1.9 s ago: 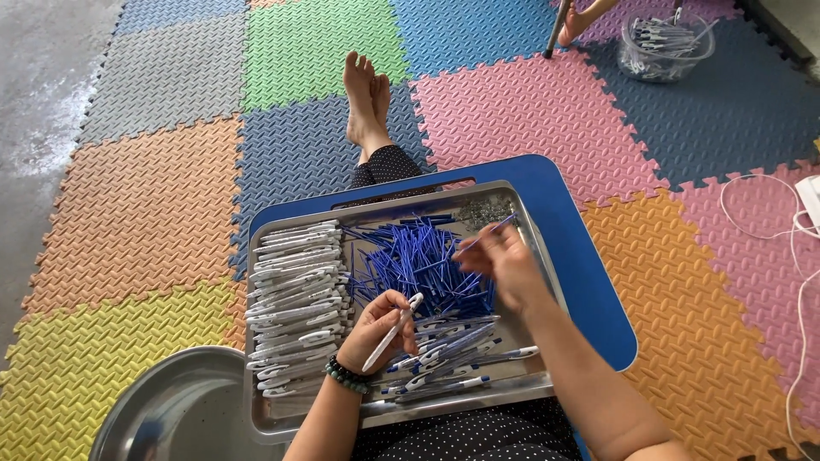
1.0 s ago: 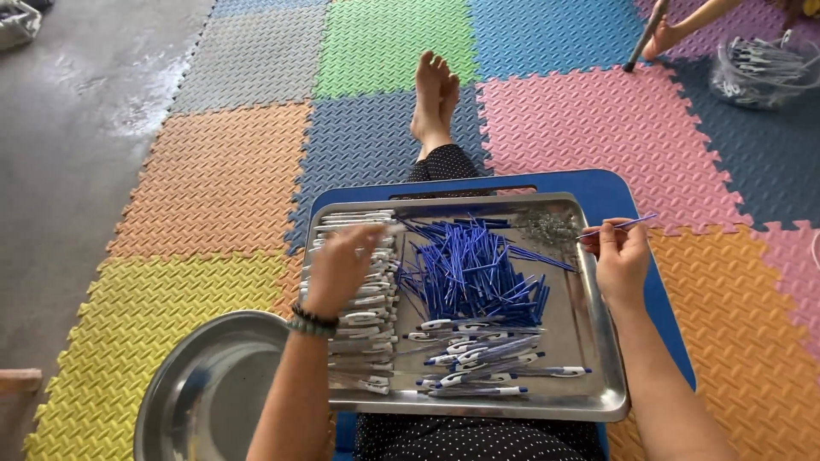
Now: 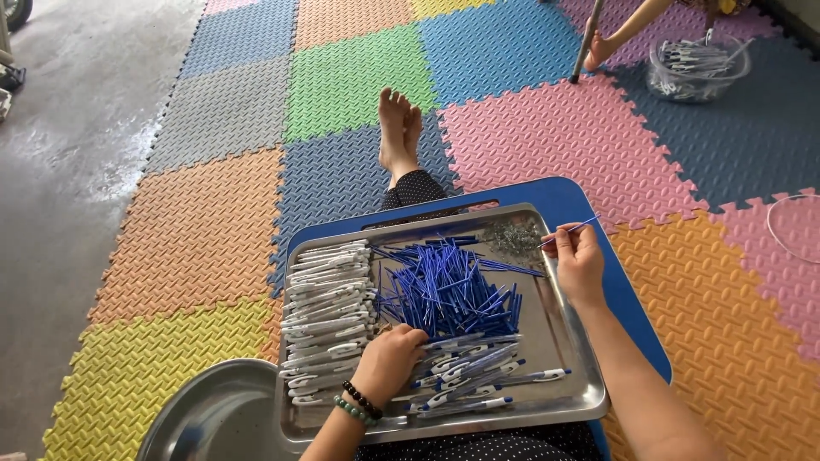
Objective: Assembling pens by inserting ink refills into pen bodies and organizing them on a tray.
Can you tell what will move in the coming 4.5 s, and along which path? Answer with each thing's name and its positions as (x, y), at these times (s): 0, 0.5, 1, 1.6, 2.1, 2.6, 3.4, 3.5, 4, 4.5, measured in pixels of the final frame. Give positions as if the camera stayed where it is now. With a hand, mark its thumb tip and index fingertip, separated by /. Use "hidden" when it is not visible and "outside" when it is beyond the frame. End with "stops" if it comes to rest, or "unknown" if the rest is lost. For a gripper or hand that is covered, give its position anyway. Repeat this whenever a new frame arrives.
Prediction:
thin blue ink refill: (569, 230) (568, 231) (471, 280) (467, 290) (470, 293) (466, 319) (491, 287) (494, 283) (508, 265) (455, 287)
white and clear pen body: (451, 342) (458, 322) (436, 317) (434, 321) (439, 317) (440, 316) (449, 346) (450, 345) (449, 366) (443, 354)
blue pen insert: hidden hidden hidden hidden hidden hidden hidden (459, 295) (478, 303) hidden
left hand: (422, 348)/(424, 340) (434, 330)/(433, 315) (417, 297)/(426, 286) (421, 303)/(430, 289) (444, 328)/(430, 284) (446, 330)/(429, 286) (449, 341)/(452, 309) (451, 342)/(454, 311) (453, 364)/(463, 318) (445, 344)/(449, 304)
right hand: (560, 233)/(559, 232) (559, 233)/(558, 232) (457, 285)/(463, 280) (447, 305)/(446, 299) (445, 311)/(450, 301) (440, 315)/(438, 309) (454, 290)/(458, 302) (455, 288)/(459, 302) (523, 250)/(511, 253) (455, 292)/(449, 292)

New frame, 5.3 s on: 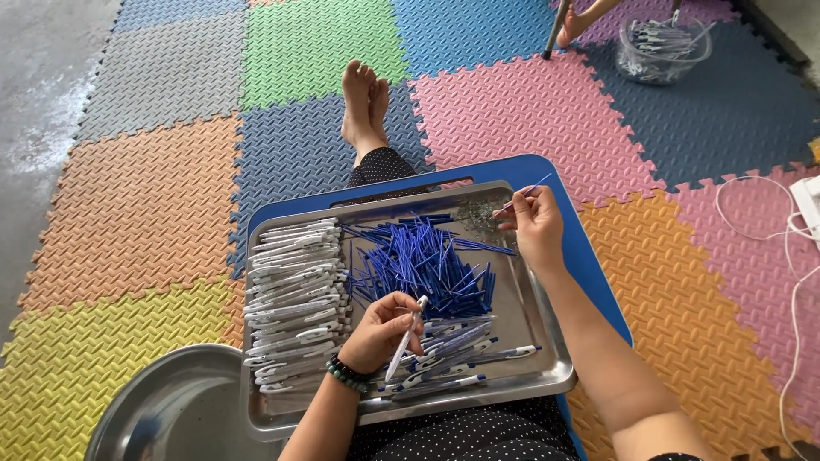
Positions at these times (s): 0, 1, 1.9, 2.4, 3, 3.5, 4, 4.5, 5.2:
thin blue ink refill: (523, 196) (538, 193) (538, 198) (539, 197) (460, 250) (438, 276) (445, 273) (447, 283) (448, 284)
white and clear pen body: (405, 339) (301, 240) hidden hidden hidden hidden hidden hidden hidden
white and clear pen body: hidden (408, 337) (408, 337) (422, 334) (408, 299) (410, 312) (413, 309) stops
left hand: (409, 315)/(415, 306) (300, 259)/(307, 244) (380, 301)/(371, 298) (387, 340)/(390, 338) (389, 275)/(394, 273) (405, 294)/(400, 266) (413, 307)/(397, 266) stops
right hand: (521, 194)/(520, 197) (533, 192)/(533, 196) (536, 195)/(535, 198) (531, 197)/(533, 198) (437, 265)/(443, 255) (423, 288)/(425, 282) (422, 289)/(425, 281) (418, 295)/(422, 289) (414, 295)/(419, 291)

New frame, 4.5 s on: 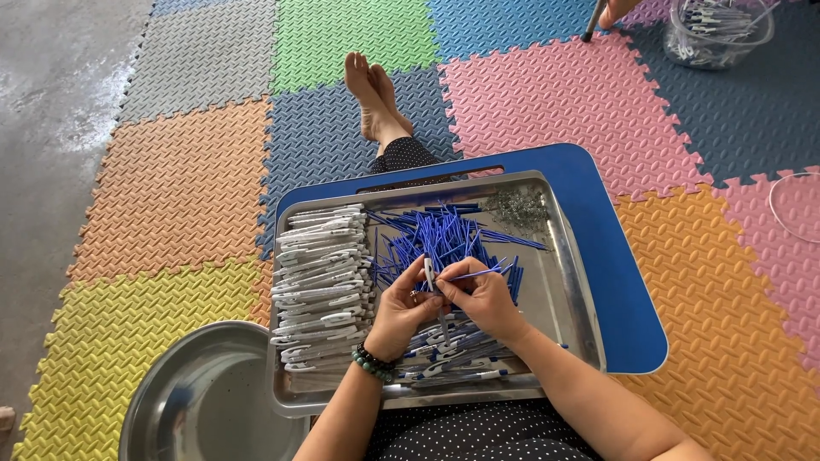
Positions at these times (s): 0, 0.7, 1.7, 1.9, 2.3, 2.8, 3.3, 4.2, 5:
thin blue ink refill: (469, 275) (470, 277) hidden hidden hidden hidden hidden hidden (450, 272)
white and clear pen body: (436, 296) (433, 294) (432, 295) (435, 299) (444, 313) (447, 314) (442, 315) (444, 327) (434, 333)
left hand: (436, 298)/(419, 255) (437, 297)/(419, 256) (433, 292)/(418, 255) (435, 297)/(427, 261) (446, 312)/(446, 279) (447, 317)/(447, 284) (444, 314)/(446, 283) (448, 322)/(453, 290) (436, 315)/(441, 277)
right hand: (439, 286)/(443, 281) (435, 286)/(441, 282) (452, 275)/(455, 234) (448, 274)/(451, 232) (440, 258)/(447, 269) (442, 259)/(458, 270) (443, 258)/(454, 270) (464, 240)/(459, 246) (454, 251)/(453, 264)

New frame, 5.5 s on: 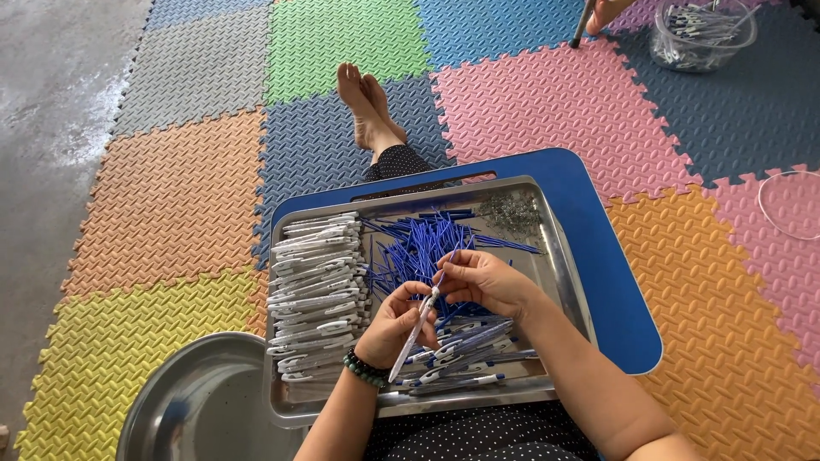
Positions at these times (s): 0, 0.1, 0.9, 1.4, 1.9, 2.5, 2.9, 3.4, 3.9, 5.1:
thin blue ink refill: (447, 265) (453, 260) (549, 196) (567, 205) (568, 212) (571, 210) (570, 209) (542, 213) (468, 269) (477, 260)
white and clear pen body: (413, 337) (412, 337) (417, 337) (369, 274) (323, 236) hidden hidden hidden hidden hidden
white and clear pen body: hidden hidden hidden hidden hidden (438, 331) (444, 331) (432, 302) (432, 294) (437, 299)
left hand: (416, 309)/(426, 287) (417, 309)/(427, 288) (422, 310)/(429, 288) (384, 273)/(384, 255) (322, 249)/(328, 235) (414, 339)/(417, 336) (414, 344)/(414, 339) (429, 316)/(434, 295) (429, 295)/(429, 271) (432, 298)/(433, 274)
right hand: (448, 262)/(442, 263) (454, 257)/(448, 259) (552, 189)/(553, 191) (569, 200)/(572, 200) (566, 206)/(568, 208) (574, 205)/(571, 205) (574, 204)/(571, 206) (523, 220)/(532, 215) (440, 286)/(445, 277) (456, 274)/(452, 252)

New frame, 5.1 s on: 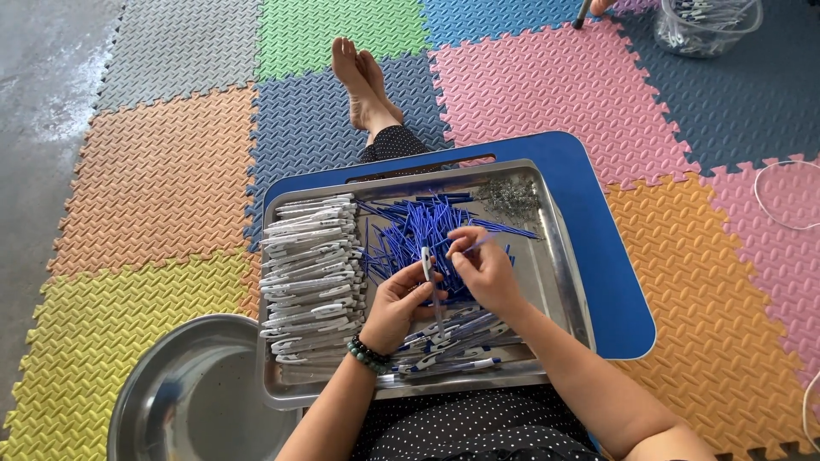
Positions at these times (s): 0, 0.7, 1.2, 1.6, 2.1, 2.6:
thin blue ink refill: (474, 246) (461, 249) (452, 251) (457, 240) (540, 182) (560, 185)
white and clear pen body: (433, 284) (442, 316) (431, 318) (426, 323) (422, 320) (415, 309)
left hand: (428, 284)/(429, 260) (442, 311)/(449, 287) (432, 309)/(436, 266) (426, 302)/(433, 278) (423, 299)/(432, 283) (418, 298)/(421, 256)
right hand: (452, 259)/(448, 237) (459, 226)/(454, 235) (465, 224)/(459, 233) (457, 234)/(449, 245) (533, 180)/(529, 188) (558, 179)/(548, 185)

